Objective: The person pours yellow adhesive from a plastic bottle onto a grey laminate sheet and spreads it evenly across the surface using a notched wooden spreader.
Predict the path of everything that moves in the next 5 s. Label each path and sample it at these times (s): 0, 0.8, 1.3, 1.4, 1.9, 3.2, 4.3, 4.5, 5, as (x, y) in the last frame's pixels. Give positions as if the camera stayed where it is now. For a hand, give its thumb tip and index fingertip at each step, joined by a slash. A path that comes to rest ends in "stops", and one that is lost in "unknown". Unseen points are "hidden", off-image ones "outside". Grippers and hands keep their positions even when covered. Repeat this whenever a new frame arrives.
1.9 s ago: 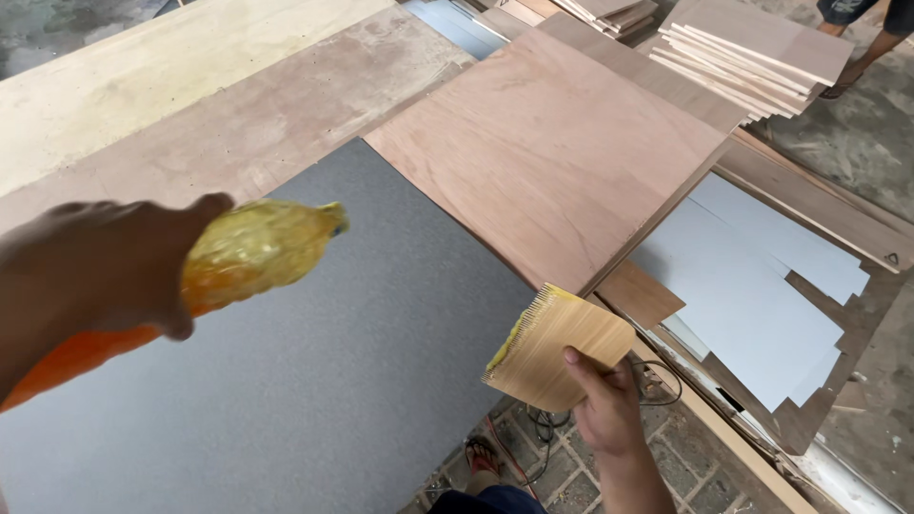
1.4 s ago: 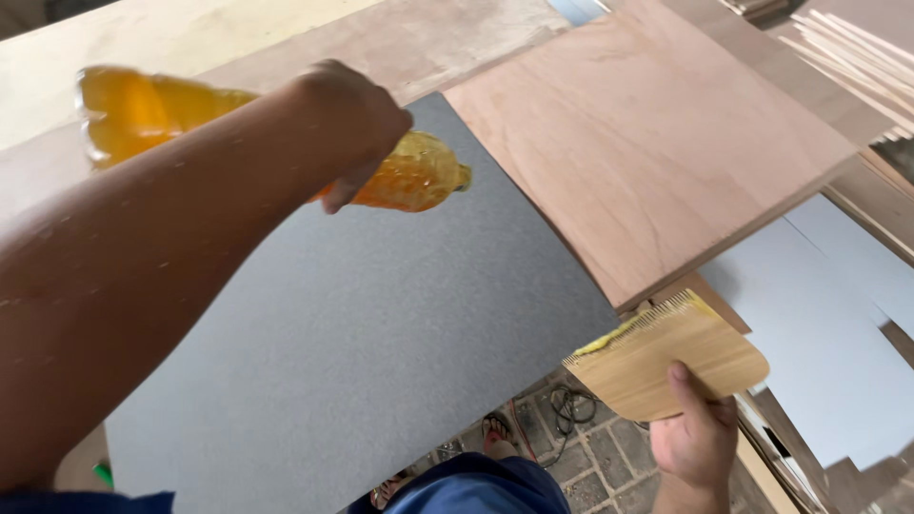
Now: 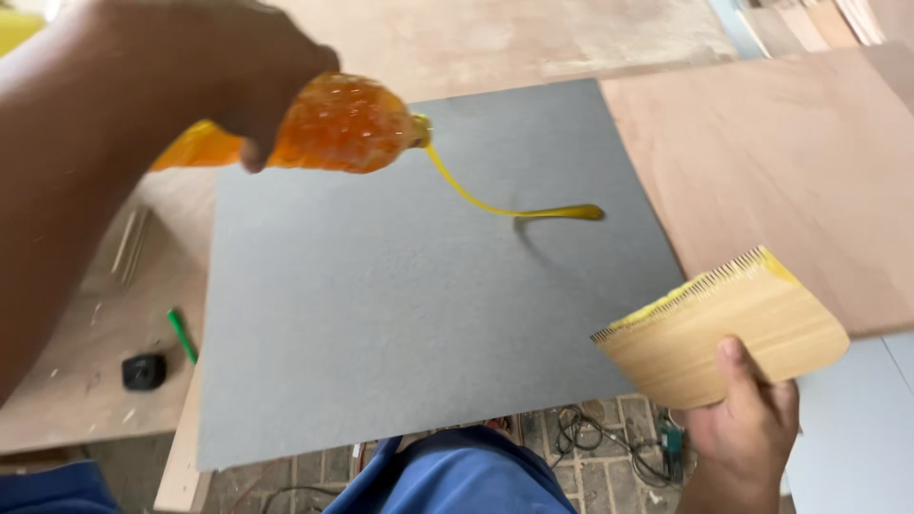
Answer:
plastic bottle of yellow adhesive: (278, 128) (34, 332) (122, 305) (109, 303) (107, 233) stops
notched wooden spreader: (718, 331) (213, 210) (204, 237) (253, 243) (321, 294) (357, 124) (253, 192) (245, 110) (310, 218)
left hand: (209, 152)/(265, 83) (40, 352)/(55, 250) (124, 340)/(113, 252) (112, 336)/(97, 250) (125, 242)/(63, 220) (171, 242)/(174, 215) (227, 341)/(205, 316) (228, 343)/(208, 317) (241, 346)/(215, 316)
right hand: (729, 344)/(749, 306) (224, 223)/(226, 205) (241, 246)/(199, 233) (285, 246)/(252, 237) (344, 317)/(330, 283) (352, 135)/(370, 108) (262, 179)/(261, 162) (251, 103)/(242, 81) (319, 211)/(323, 195)

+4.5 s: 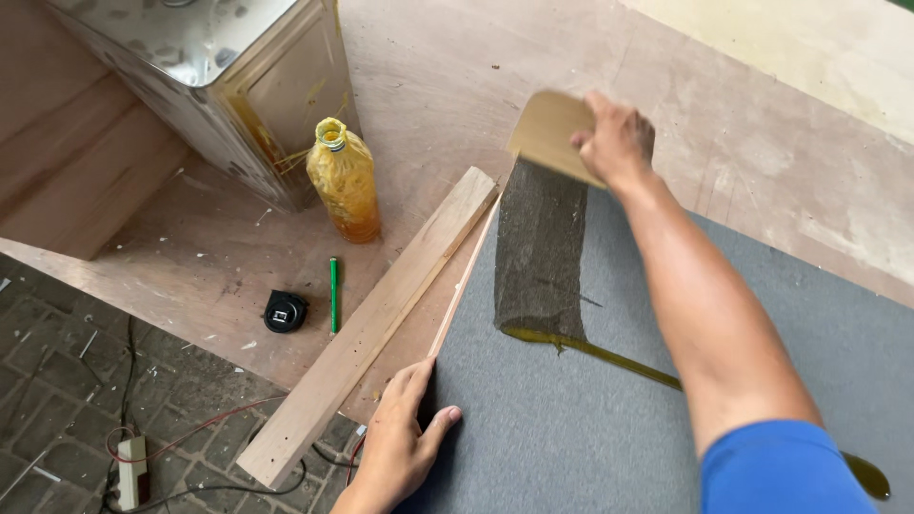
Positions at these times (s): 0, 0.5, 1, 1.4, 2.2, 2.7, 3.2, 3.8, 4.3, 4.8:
notched wooden spreader: (563, 137) (591, 312) (654, 116) (634, 328) (703, 327) (803, 243) (870, 390) (785, 389) (824, 199) (835, 351)
left hand: (454, 409)/(436, 358) (453, 409)/(435, 353) (451, 407)/(431, 352) (452, 407)/(435, 351) (437, 402)/(417, 345) (428, 391)/(411, 340) (433, 379)/(409, 334) (450, 393)/(425, 344) (438, 390)/(416, 343) (424, 385)/(403, 340)
right hand: (576, 135)/(585, 110) (608, 314)/(624, 301) (668, 139)/(684, 123) (644, 335)/(671, 316) (713, 327)/(733, 309) (817, 257)/(838, 242) (883, 404)/outside (794, 401)/(820, 397) (838, 210)/(868, 207) (841, 357)/(861, 335)

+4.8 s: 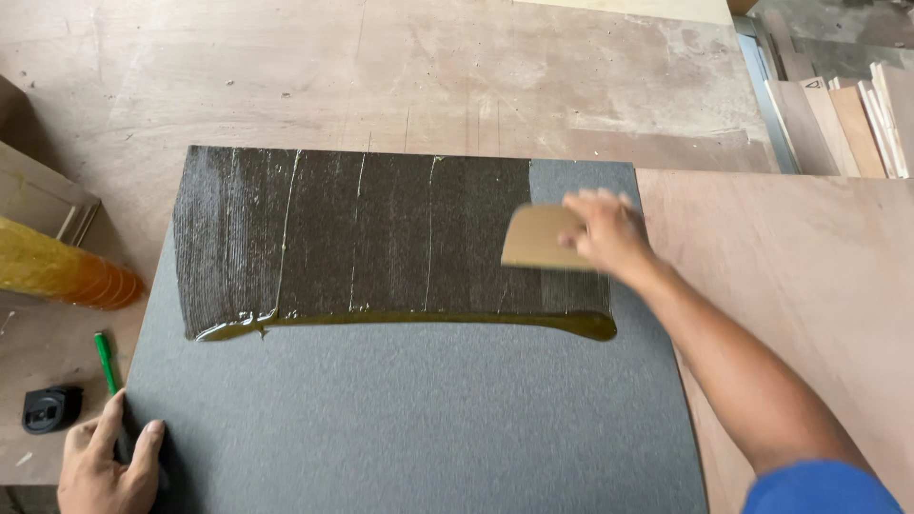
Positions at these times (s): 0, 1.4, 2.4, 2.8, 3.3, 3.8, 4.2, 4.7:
notched wooden spreader: (547, 237) (191, 277) (156, 341) (190, 247) (92, 196) (281, 395) (249, 360) (270, 389)
left hand: (157, 429)/(118, 394) outside/(88, 489) outside/(105, 481) outside outside/(112, 509) outside/(137, 496) outside/(127, 490) outside/(131, 489)
right hand: (550, 241)/(563, 215) (184, 265)/(209, 256) (132, 320)/(146, 323) (177, 244)/(207, 242) (93, 199)/(105, 190) (257, 406)/(303, 368) (257, 377)/(280, 360) (282, 411)/(303, 384)

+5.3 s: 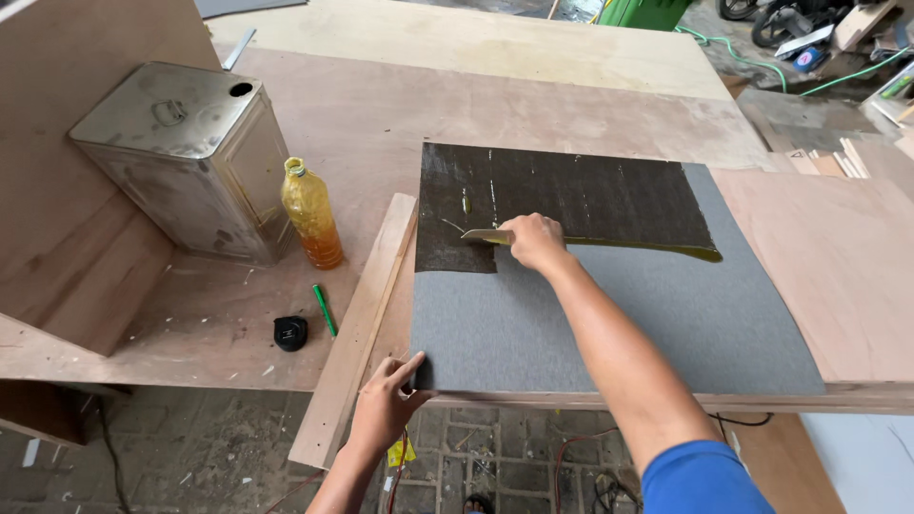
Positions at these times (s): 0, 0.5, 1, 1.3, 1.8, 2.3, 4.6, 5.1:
notched wooden spreader: (490, 236) (510, 403) (449, 254) (455, 428) (430, 258) (412, 281) (687, 347) (570, 238)
left hand: (431, 395)/(421, 354) (417, 391)/(417, 355) (412, 387)/(408, 364) (367, 396)/(371, 383) (344, 511)/(347, 502) outside/(345, 506) unknown
right hand: (522, 238)/(497, 241) (543, 421)/(518, 413) (481, 264)/(466, 266) (480, 429)/(475, 414) (426, 261)/(435, 253) (442, 291)/(429, 300) (672, 355)/(697, 338) (605, 245)/(575, 239)

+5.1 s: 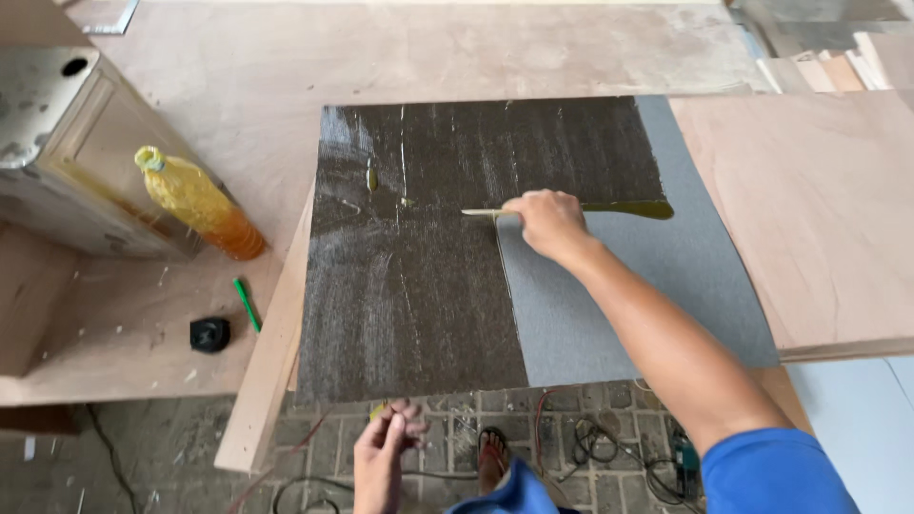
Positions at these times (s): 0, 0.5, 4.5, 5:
notched wooden spreader: (496, 213) (539, 384) (737, 275) (741, 274)
right hand: (535, 217)/(502, 213) (572, 394)/(539, 384) (753, 274)/(733, 263) (757, 273)/(736, 262)

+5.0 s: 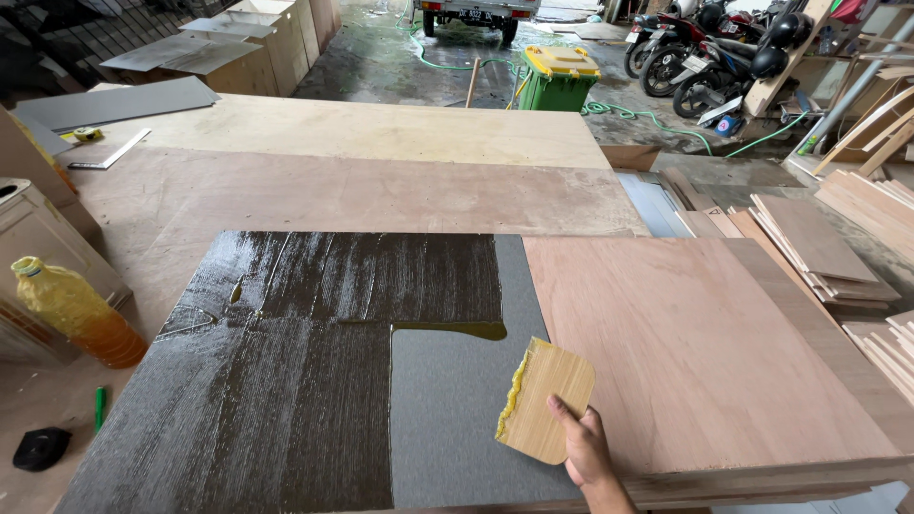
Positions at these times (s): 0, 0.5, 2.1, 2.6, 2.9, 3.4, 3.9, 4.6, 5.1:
notched wooden spreader: (546, 401) (485, 346) outside (533, 443) (509, 383) (441, 334) (474, 448) (492, 372) (460, 344)
right hand: (553, 400)/(547, 390) (492, 340)/(510, 332) outside (534, 459)/(544, 479) (512, 396)/(521, 410) (473, 337)/(451, 338) (502, 459)/(478, 449) (511, 383)/(510, 383) (496, 351)/(476, 354)

